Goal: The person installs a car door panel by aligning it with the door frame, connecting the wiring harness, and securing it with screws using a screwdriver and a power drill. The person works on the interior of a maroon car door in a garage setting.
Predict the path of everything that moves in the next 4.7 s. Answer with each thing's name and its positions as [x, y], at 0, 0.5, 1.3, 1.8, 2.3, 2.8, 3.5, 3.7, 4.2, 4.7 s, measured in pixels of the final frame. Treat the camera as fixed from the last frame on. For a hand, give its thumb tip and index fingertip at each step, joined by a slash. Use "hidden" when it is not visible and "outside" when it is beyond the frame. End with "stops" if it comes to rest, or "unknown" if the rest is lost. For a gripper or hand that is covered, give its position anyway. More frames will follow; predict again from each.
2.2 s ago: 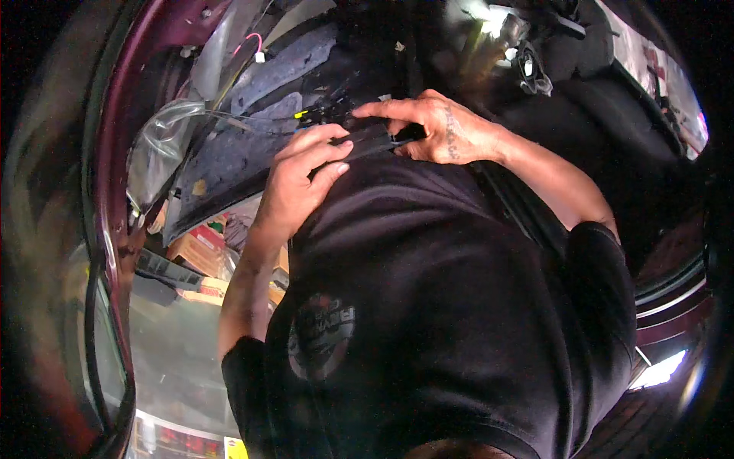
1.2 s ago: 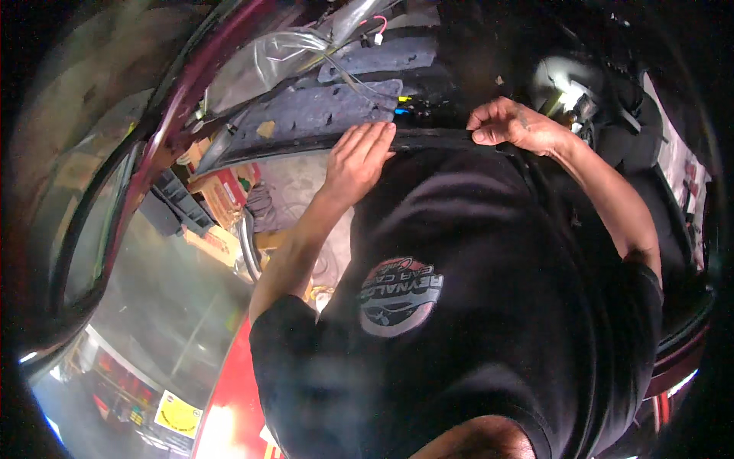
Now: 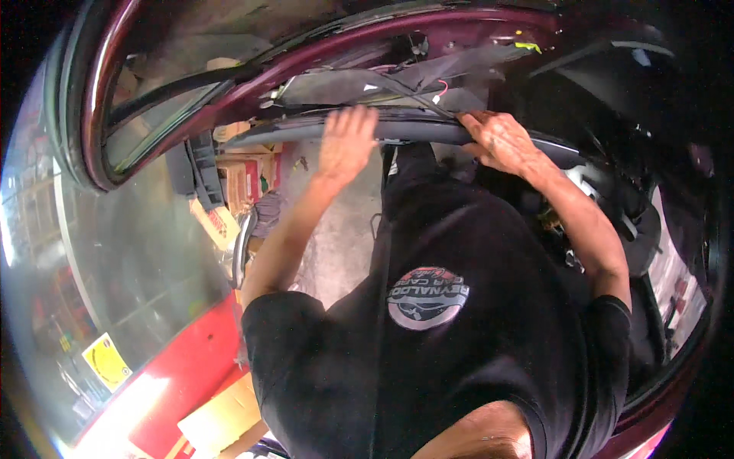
dark grey door trim panel: [401, 126] [395, 130] [409, 116] [448, 96] [451, 79] [432, 70] [433, 71] [457, 72] [461, 64] [457, 58]
white connector with pink wires: [436, 99] [436, 99] [436, 99] [436, 99] [436, 99] [436, 99] [436, 99] [436, 99] [439, 90] [442, 82]
left hand: [376, 141]/[371, 111] [353, 147]/[340, 125] [373, 142]/[362, 115] [410, 105]/[404, 76] [415, 85]/[402, 52] [412, 76]/[391, 38] [411, 57]/[394, 28] [408, 63]/[393, 30] [412, 63]/[394, 32] [406, 56]/[388, 29]
right hand: [473, 148]/[466, 118] [484, 143]/[471, 109] [495, 127]/[482, 96] [490, 103]/[476, 73] [511, 63]/[515, 36] [417, 102]/[433, 104] [410, 98]/[420, 107] [423, 103]/[434, 105] [426, 83]/[421, 86] [431, 85]/[427, 83]

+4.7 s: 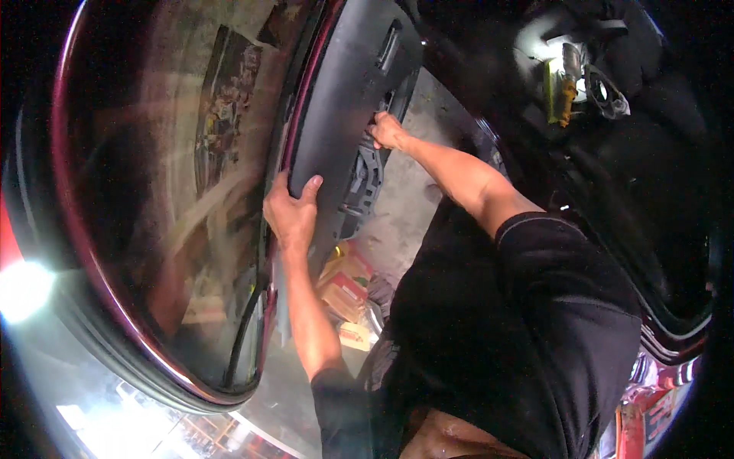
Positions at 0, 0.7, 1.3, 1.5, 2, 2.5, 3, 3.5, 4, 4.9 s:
dark grey door trim panel: [344, 126] [351, 131] [356, 131] [351, 136] [352, 139] [346, 130] [336, 134] [334, 134] [339, 153] [332, 135]
white connector with pink wires: [374, 119] [381, 126] [385, 128] [382, 131] [389, 132] [374, 139] stops
left hand: [317, 178]/[289, 171] [327, 182]/[300, 171] [330, 178]/[305, 171] [330, 183]/[303, 173] [331, 179]/[308, 169] [318, 179]/[291, 170] [304, 174]/[274, 167] [304, 182]/[283, 170] [310, 179]/[293, 165] [305, 181]/[282, 167]
right hand: [372, 128]/[370, 127] [377, 131]/[383, 127] [381, 128]/[385, 131] [379, 135]/[383, 137] [389, 133]/[390, 131] [362, 172]/[384, 142] [362, 174]/[387, 139] [364, 171]/[388, 137] [368, 164]/[389, 129] [354, 173]/[380, 138]

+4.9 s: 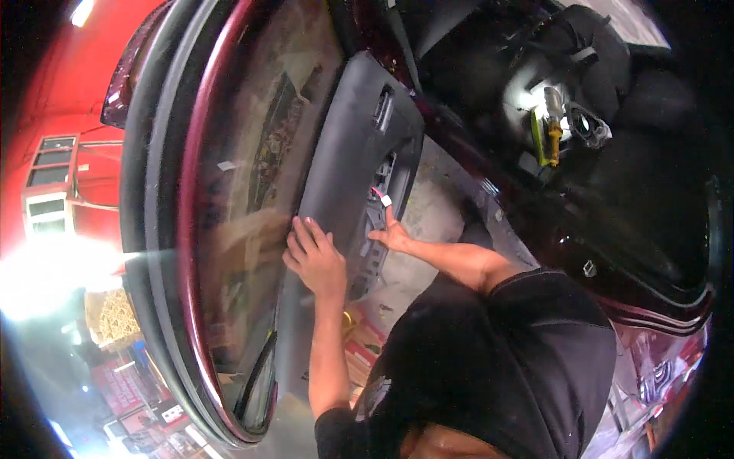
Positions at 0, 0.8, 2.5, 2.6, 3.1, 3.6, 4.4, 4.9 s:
dark grey door trim panel: [350, 195] [350, 172] [334, 267] [333, 267] [326, 282] [319, 280] [314, 321] [320, 291]
maroon car door: [287, 189] [287, 189] [288, 219] [286, 214] [276, 195] [266, 222] [264, 218] [302, 197]
left hand: [328, 234]/[308, 218] [329, 234]/[308, 219] [318, 318]/[300, 332] [312, 332]/[300, 349] [311, 334]/[280, 348] [310, 334]/[284, 342] [304, 350]/[286, 341] [318, 328]/[300, 326]
right hand: [369, 234]/[391, 201] [342, 215]/[363, 205] [341, 192]/[311, 183] [342, 189]/[312, 180] [346, 163]/[312, 154] [356, 195]/[357, 181] [359, 296]/[353, 295] [362, 299]/[356, 292]

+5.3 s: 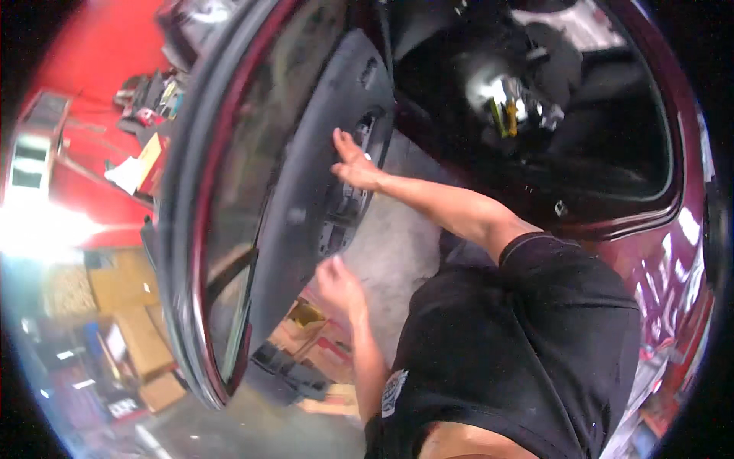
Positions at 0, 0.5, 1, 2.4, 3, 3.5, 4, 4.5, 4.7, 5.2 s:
dark grey door trim panel: [321, 189] [344, 128] [343, 101] [346, 126] [347, 117] [283, 179] [259, 217] [304, 188] [284, 160] [284, 160]
left hand: [331, 257]/[328, 258] [319, 148]/[328, 120] [320, 161]/[314, 138] [356, 126]/[351, 121] [357, 146]/[354, 136] [304, 300]/[301, 296] [282, 271]/[275, 262] [284, 246]/[277, 242] stops
right hand: [340, 171]/[342, 131] [362, 164]/[354, 145] [390, 89]/[392, 86] [377, 169]/[364, 173] [416, 217]/[410, 225] [367, 184]/[355, 186] [383, 181]/[386, 166] [348, 202]/[346, 191] [361, 245]/[355, 253] [355, 250]/[345, 255]

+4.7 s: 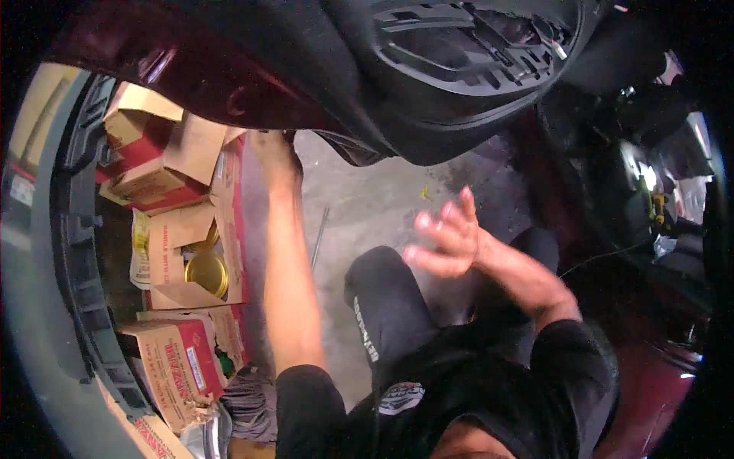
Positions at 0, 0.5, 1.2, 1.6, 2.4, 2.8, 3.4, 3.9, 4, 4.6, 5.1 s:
left hand: [281, 110]/[276, 97] [275, 118]/[268, 105] [270, 122]/[264, 108] [260, 126]/[252, 116] [322, 210]/[317, 210] [559, 333]/[545, 325] [465, 340]/[447, 330] [498, 349]/[491, 344] [522, 374]/[515, 372] outside outside
right hand: [421, 217]/[408, 218] [417, 207]/[395, 196] [562, 69]/[588, 49] [560, 38]/[550, 36] [602, 135]/[601, 128] [638, 223]/[647, 216] [611, 282]/[609, 259] outside outside outside outside

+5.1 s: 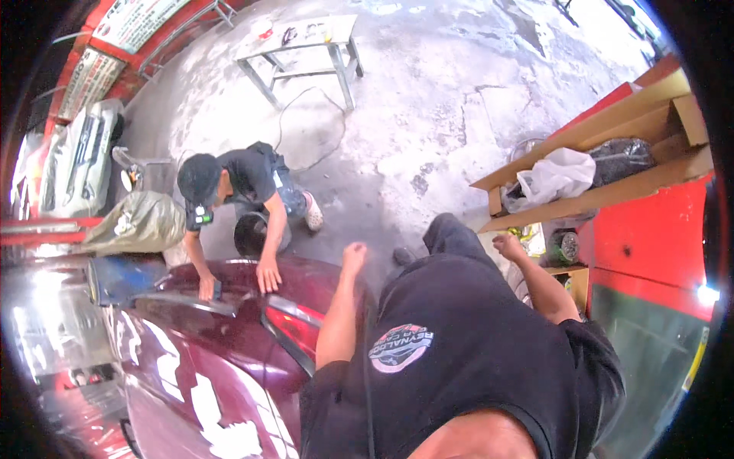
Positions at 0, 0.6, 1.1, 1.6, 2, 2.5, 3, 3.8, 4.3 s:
maroon door handle: [287, 37] [287, 37] [287, 37] [303, 34] [297, 39] stops
yellow-handled screwdriver: [328, 33] [328, 33] [328, 33] [328, 33] [341, 29] [343, 26] [345, 26] [336, 22] [327, 23]
left hand: [369, 247]/[369, 245] [347, 199]/[348, 203] [308, 74]/[307, 78] [308, 47]/[302, 47] [301, 49]/[297, 49] [313, 44]/[313, 39] [314, 44]/[314, 43] stops
right hand: [496, 247]/[496, 243] [435, 101]/[434, 101] [418, 69]/[417, 71] [353, 49]/[360, 47] [349, 49]/[357, 47] [352, 45]/[359, 49] [352, 44]/[355, 45] [342, 39]/[345, 43] [331, 38]/[331, 41]

